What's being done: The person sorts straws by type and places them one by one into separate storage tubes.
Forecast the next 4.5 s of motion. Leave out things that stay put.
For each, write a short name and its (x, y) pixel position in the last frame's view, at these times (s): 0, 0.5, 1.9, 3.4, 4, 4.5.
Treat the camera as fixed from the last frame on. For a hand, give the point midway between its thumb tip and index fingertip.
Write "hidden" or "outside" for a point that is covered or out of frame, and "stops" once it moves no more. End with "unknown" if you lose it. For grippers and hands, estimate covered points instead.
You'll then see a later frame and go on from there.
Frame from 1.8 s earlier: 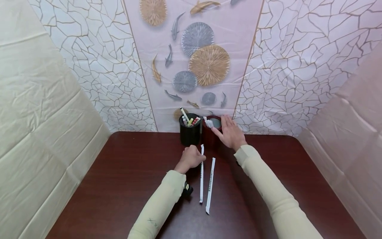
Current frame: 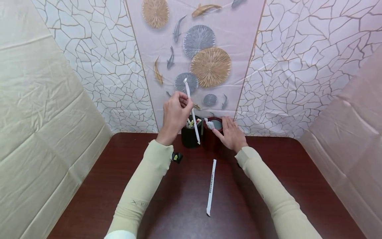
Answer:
white paper-wrapped straw: (192, 112) (198, 91) (209, 122) hidden hidden hidden
left hand: (193, 99) (198, 80) (209, 106) (209, 146) (213, 164) (217, 171)

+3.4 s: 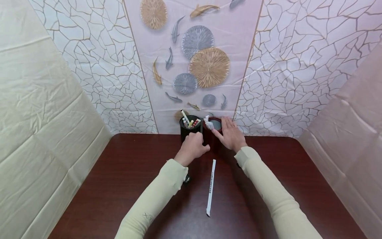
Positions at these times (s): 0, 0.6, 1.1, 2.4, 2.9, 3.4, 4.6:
white paper-wrapped straw: (211, 187) (211, 187) (211, 187) (208, 177) (199, 160) (191, 132) (203, 101)
left hand: (208, 147) (212, 164) (216, 171) (210, 163) (200, 145) (190, 121) (203, 91)

